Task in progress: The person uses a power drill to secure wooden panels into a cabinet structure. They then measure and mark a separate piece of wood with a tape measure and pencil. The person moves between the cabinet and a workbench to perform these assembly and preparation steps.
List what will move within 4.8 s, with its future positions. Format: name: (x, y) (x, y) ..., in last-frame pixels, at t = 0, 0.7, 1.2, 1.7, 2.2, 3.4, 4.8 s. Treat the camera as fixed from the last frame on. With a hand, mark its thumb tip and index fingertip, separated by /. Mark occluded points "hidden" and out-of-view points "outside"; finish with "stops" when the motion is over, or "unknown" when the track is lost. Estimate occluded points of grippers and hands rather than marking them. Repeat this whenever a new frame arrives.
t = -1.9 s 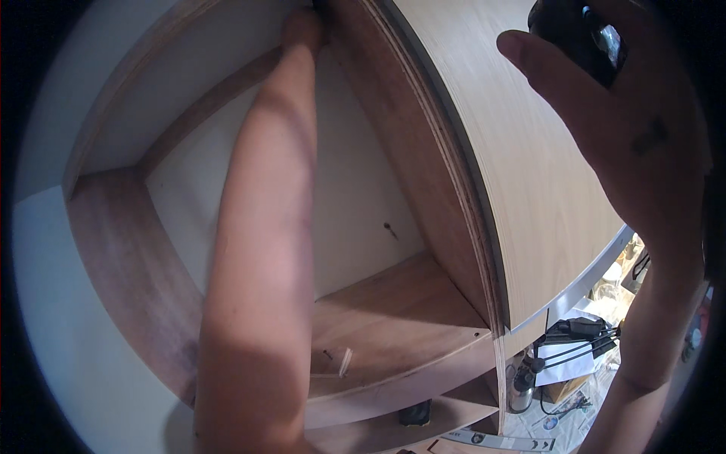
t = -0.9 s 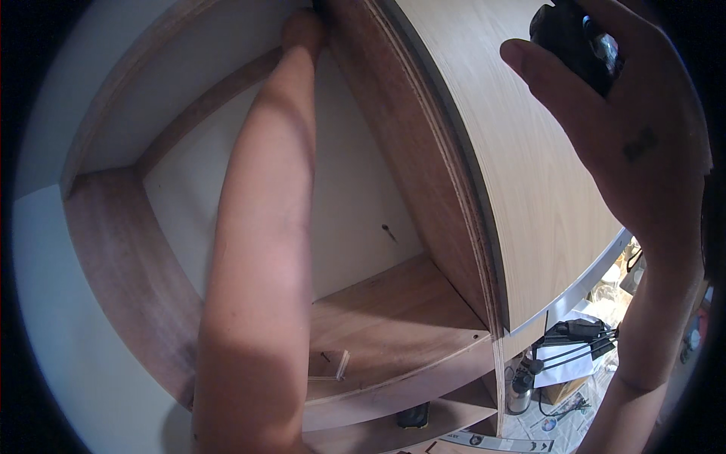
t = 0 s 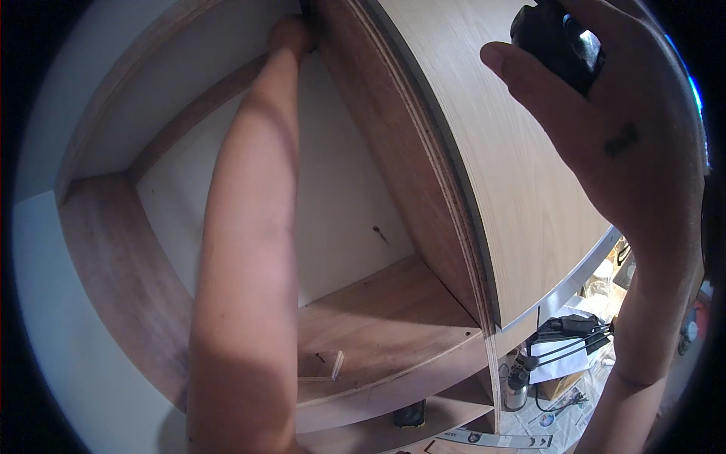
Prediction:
black tape measure: (556, 43) (601, 239) outside outside outside outside outside
left hand: (308, 36)/(305, 32) (288, 22)/(293, 25) (261, 312)/(268, 313) (264, 375)/(268, 366) (258, 369)/(257, 360) (263, 370)/(260, 362) (238, 386)/(244, 379)
right hand: (532, 135)/(541, 33) (588, 235)/(587, 120) (610, 422)/(603, 373) outside/(600, 421) outside outside/(547, 445) outside

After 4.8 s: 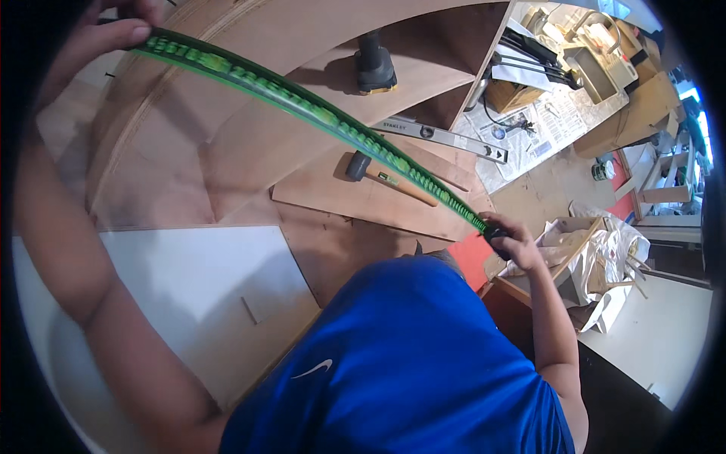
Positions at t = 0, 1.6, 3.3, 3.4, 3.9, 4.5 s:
black tape measure: (497, 238) (404, 220) (397, 223) stops
plywood strip with screws: hidden (94, 225) (344, 201) (342, 202) (342, 207) (339, 211)
black and yellow cordless drill: (373, 64) (373, 64) (432, 193) (426, 194) stops
left hand: (131, 37)/(141, 26) (79, 205)/(85, 189) (315, 180)/(351, 179) (314, 183)/(349, 182) (315, 188)/(349, 188) (324, 191)/(347, 199)
right hand: (497, 246)/(483, 217) (407, 222)/(407, 203) (435, 208)/(431, 189) (429, 211)/(425, 193) (425, 214)/(422, 195) (428, 221)/(425, 192)

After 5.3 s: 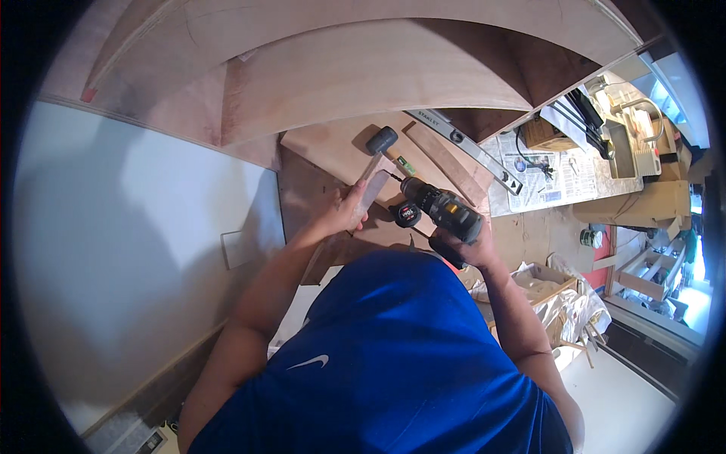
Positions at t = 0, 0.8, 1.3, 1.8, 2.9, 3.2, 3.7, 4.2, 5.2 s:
plywood strip with screws: (365, 195) (342, 199) (346, 203) (319, 222) (324, 214) (335, 219) (336, 214) (339, 218) (472, 228)
black and yellow cordless drill: (442, 213) (415, 216) (403, 211) (437, 124) (489, 76) (471, 56) (459, 55) (475, 76) (475, 76)
plain plywood strip: (445, 160) (445, 160) (445, 160) (445, 160) (445, 160) (445, 160) (445, 160) (445, 160) (559, 238)
left hand: (362, 182)/(365, 207) (353, 196)/(345, 211) (353, 202)/(357, 200) (330, 201)/(329, 210) (333, 192)/(330, 196) (339, 190)/(346, 201) (344, 181)/(351, 189) (340, 183)/(345, 191) (492, 210)/(488, 211)
right hand: (442, 237)/(444, 200) (417, 234)/(417, 205) (401, 227)/(403, 201) (437, 145)/(433, 87) (474, 67)/(485, 50) (459, 35)/(470, 21) (452, 35)/(472, 23) (461, 177)/(472, 156) (535, 263)/(545, 254)

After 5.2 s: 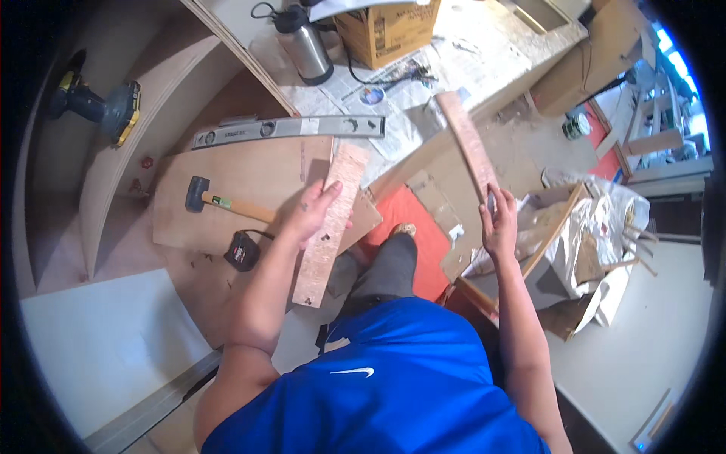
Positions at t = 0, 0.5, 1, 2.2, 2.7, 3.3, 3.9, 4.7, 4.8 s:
black tape measure: (242, 252) (242, 252) (242, 252) hidden hidden (609, 87) (629, 58) (639, 39) (638, 39)
plywood strip with screws: (329, 225) (341, 195) (315, 293) (267, 264) (492, 128) (593, 76) (658, 99) (637, 45) (637, 45)
plain plywood strip: (470, 150) (343, 122) (276, 175) (489, 123) (583, 133) (634, 163) (647, 161) (674, 95) (669, 92)
left hand: (340, 184)/(347, 188) (348, 176)/(346, 179) (299, 280)/(304, 280) (239, 230)/(246, 235) (476, 124)/(466, 131) (602, 79)/(595, 85) (660, 92)/(660, 98) (634, 32)/(635, 35) (633, 32)/(633, 35)
right hand: (484, 208)/(493, 185) (414, 150)/(399, 125) (333, 177)/(311, 156) (514, 170)/(509, 142) (581, 176)/(584, 164) (623, 172)/(622, 174) (649, 169)/(646, 172) (673, 102)/(672, 105) (669, 99)/(667, 102)

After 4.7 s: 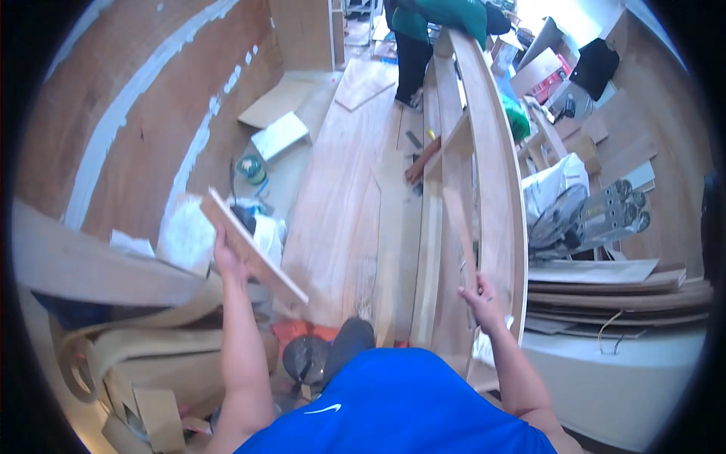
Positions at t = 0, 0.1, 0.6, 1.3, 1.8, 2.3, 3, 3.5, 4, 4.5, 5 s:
black tape measure: (243, 220) (244, 219) (254, 142) (305, 29) (331, 4) (358, 6) (409, 4) (438, 12) (442, 11) (458, 3) (468, 13)
plywood strip with screws: (255, 247) (256, 246) (253, 156) (297, 26) outside outside outside outside (440, 2) outside (471, 7)
plain plywood strip: (463, 244) (446, 220) (392, 93) outside outside outside (420, 2) outside (484, 21) (501, 40) (521, 6)
left hand: (219, 227)/(233, 216) (220, 220)/(235, 212) (231, 136)/(244, 136) (294, 20)/(303, 25) outside/(329, 0) outside/(360, 3) outside/(412, 1) (441, 5)/(439, 8) (442, 3)/(442, 7) outside (468, 4)/(468, 8)
right hand: (459, 290)/(465, 275) (446, 271)/(449, 263) (398, 147)/(402, 148) (376, 27)/(382, 32) outside outside (406, 14)/(410, 20) (457, 13)/(454, 17) (478, 37)/(483, 44) (496, 52)/(501, 58) (528, 26)/(534, 29)

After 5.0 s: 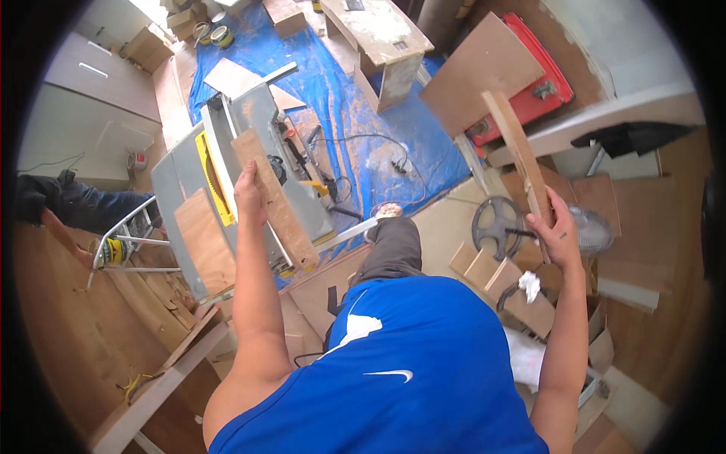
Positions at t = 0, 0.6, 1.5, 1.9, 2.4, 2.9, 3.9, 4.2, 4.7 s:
black tape measure: (276, 171) (358, 111) hidden hidden hidden (371, 34) (377, 61) (383, 60) (370, 58)
plywood strip with screws: (273, 200) (359, 116) (349, 75) (372, 32) (374, 27) (396, 40) (391, 31) stops
plain plywood strip: (518, 161) (511, 117) outside outside outside outside stops
left hand: (249, 162)/(261, 162) (342, 94)/(348, 100) (337, 60)/(331, 69) (380, 31)/(375, 37) (395, 24)/(389, 26) (413, 43)/(409, 42) (364, 46)/(368, 51) (373, 43)/(358, 39) (373, 38)/(372, 44)
right hand: (528, 220)/(543, 187) (518, 159)/(520, 151) (410, 31)/(407, 18) (386, 24)/(389, 15) (383, 9)/(384, 4) (438, 41)/(438, 43) (372, 42)/(375, 46) (378, 49)/(381, 48) (383, 38)/(378, 50)

